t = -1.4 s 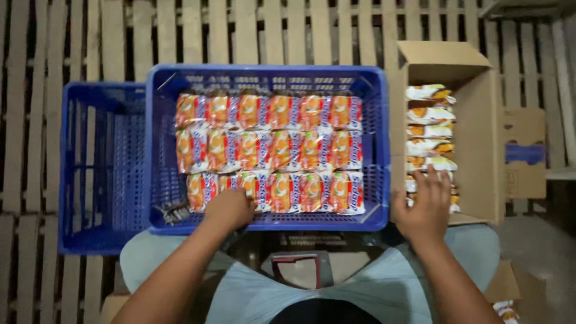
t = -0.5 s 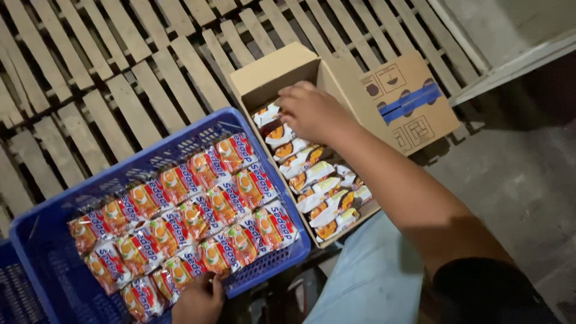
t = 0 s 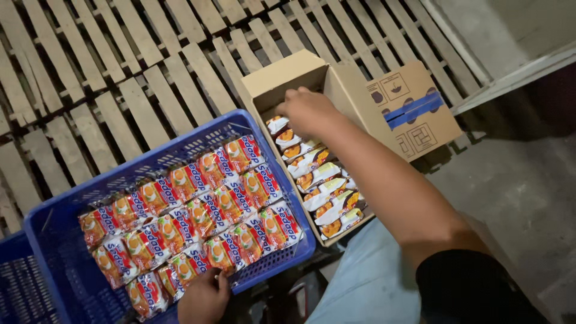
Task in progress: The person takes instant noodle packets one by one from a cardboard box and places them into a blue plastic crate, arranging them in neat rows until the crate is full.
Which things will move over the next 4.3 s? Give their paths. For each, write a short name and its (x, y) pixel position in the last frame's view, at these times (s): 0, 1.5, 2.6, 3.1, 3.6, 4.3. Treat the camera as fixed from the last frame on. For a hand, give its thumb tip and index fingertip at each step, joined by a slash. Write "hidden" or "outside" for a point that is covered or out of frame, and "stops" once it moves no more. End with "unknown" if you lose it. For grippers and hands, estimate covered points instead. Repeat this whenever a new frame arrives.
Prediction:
Mie Sedaap noodle packet: (278, 123) (174, 268) (174, 281) (156, 291) stops
Mie Sedaap noodle packet: hidden hidden hidden hidden (301, 143) (290, 135)
left hand: (224, 274)/(222, 275) (161, 283)/(147, 262) (159, 293)/(156, 287) (163, 292)/(164, 277) (228, 269)/(227, 271) (226, 267)/(224, 270)
right hand: (304, 122)/(277, 113) (282, 221)/(292, 186) (305, 207)/(310, 176) (310, 203)/(319, 170) (323, 131)/(318, 119) (299, 141)/(289, 128)

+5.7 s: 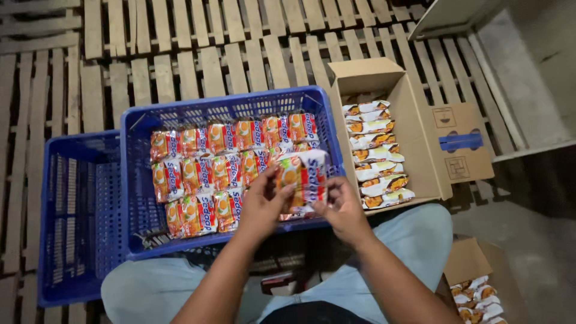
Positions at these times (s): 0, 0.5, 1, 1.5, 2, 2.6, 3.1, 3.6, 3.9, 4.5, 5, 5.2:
Mie Sedaap noodle packet: (301, 182) (160, 198) (185, 213) (182, 210) (182, 208) (170, 214) stops
Mie Sedaap noodle packet: hidden hidden hidden hidden hidden hidden (371, 119) (357, 124) (360, 125) (388, 151) (338, 176) (323, 182)
left hand: (291, 190)/(280, 168) (144, 203)/(139, 191) (158, 206)/(155, 194) (179, 223)/(171, 195) (189, 222)/(170, 196) (261, 215)/(255, 218) (256, 215)/(251, 215) (250, 215)/(242, 221) (254, 212)/(245, 221) (257, 212)/(253, 214) (315, 205)/(307, 176) (311, 200)/(296, 170)
right hand: (313, 204)/(328, 186) (349, 182)/(359, 159) (351, 183)/(363, 156) (349, 180)/(365, 154) (348, 182)/(362, 155) (350, 177)/(370, 153) (410, 129)/(412, 118) (365, 129)/(355, 122) (365, 130)/(359, 124) (412, 169)/(419, 139) (355, 201)/(362, 188) (334, 213)/(342, 198)

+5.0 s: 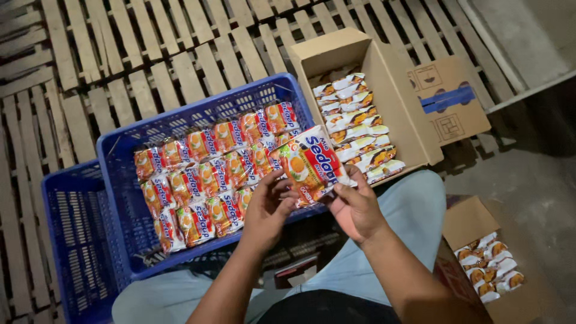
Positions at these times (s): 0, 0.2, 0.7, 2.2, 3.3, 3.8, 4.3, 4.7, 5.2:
Mie Sedaap noodle packet: (311, 166) (299, 174) (249, 183) (279, 114) stops
Mie Sedaap noodle packet: hidden hidden hidden (344, 118) (345, 131) (347, 119) (353, 171) (328, 203) (293, 202)
left hand: (293, 199)/(282, 170) (290, 194)/(272, 166) (240, 197)/(221, 181) (275, 125)/(261, 114) (234, 219)/(231, 218) (235, 219)/(232, 215) (279, 218)/(275, 198) (295, 223)/(273, 168) (271, 206)/(264, 174)
right hand: (335, 187)/(341, 172) (317, 202)/(324, 185) (331, 173)/(342, 145) (327, 175)/(338, 136) (346, 125)/(345, 116) (365, 125)/(359, 114) (379, 194)/(387, 187) (365, 178)/(335, 188) (316, 206)/(322, 168)

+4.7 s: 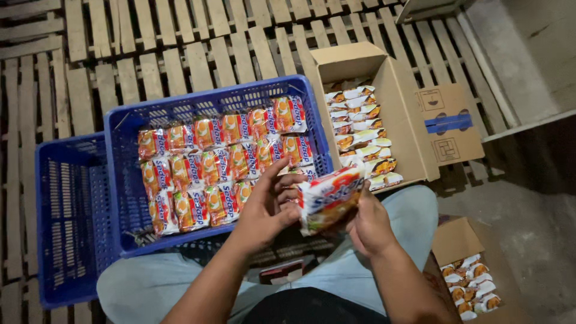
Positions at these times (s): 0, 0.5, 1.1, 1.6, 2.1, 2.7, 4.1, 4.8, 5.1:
Mie Sedaap noodle packet: (331, 199) (297, 195) (248, 160) (239, 125) (263, 116) stops
Mie Sedaap noodle packet: hidden hidden hidden hidden hidden hidden (393, 116) (316, 154) (261, 162)
left hand: (300, 213)/(283, 159) (276, 196)/(272, 165) (239, 165)/(228, 155) (231, 129)/(225, 125) (256, 115)/(251, 117) (254, 176)/(248, 174) (246, 202)/(248, 192) (311, 177)/(298, 153) (258, 176)/(244, 160)
right hand: (367, 181)/(338, 188) (318, 201)/(327, 167) (329, 174)/(347, 148) (331, 182)/(346, 148) (333, 181)/(345, 151) (335, 178)/(342, 150) (421, 127)/(416, 119) (333, 178)/(339, 157) (331, 176)/(338, 155)

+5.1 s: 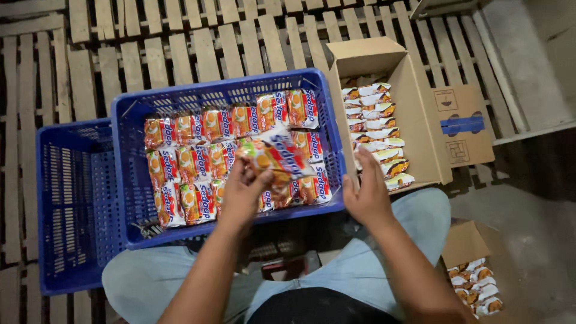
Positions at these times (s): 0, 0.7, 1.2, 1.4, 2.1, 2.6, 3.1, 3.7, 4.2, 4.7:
Mie Sedaap noodle packet: (275, 157) (225, 127) (247, 116) stops
Mie Sedaap noodle packet: hidden hidden hidden hidden hidden (384, 155) (382, 150) (378, 152) (414, 154) (323, 169)
left hand: (272, 173)/(257, 155) (222, 133)/(207, 123) (241, 116)/(231, 107) (239, 117)/(228, 105) (244, 206)/(247, 198) (238, 205)/(240, 199) (237, 203)/(238, 198) (241, 200)/(240, 199) (298, 195)/(294, 182) (309, 185)/(306, 174)
right hand: (346, 176)/(355, 154) (341, 178)/(346, 155) (342, 177)/(346, 153) (341, 175)/(347, 150) (338, 180)/(349, 151) (412, 154)/(424, 133) (389, 152)/(387, 141) (385, 151)/(381, 143) (442, 167)/(426, 153) (342, 195)/(331, 200)

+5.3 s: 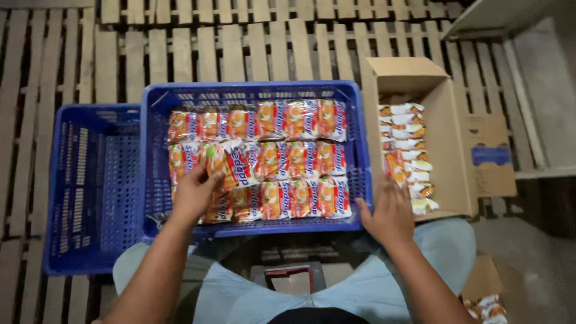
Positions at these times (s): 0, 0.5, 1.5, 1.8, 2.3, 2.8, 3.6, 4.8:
Mie Sedaap noodle packet: (230, 165) (231, 120) (241, 119) stops
Mie Sedaap noodle packet: (393, 167) (393, 167) (393, 167) (393, 167) (389, 168) (400, 168) (400, 198) (203, 140)
left hand: (222, 173)/(217, 168) (221, 122)/(215, 113) (248, 183)/(246, 175) (267, 212)/(265, 204) (266, 204)/(258, 202) (265, 205)/(257, 204) (335, 243)/(332, 214) (190, 141)/(182, 135)
right hand: (359, 199)/(382, 178) (360, 198)/(388, 173) (359, 197)/(385, 171) (390, 182)/(400, 167) (391, 166)/(399, 166) (396, 164)/(401, 159) (378, 229)/(401, 185) (372, 193)/(389, 173)

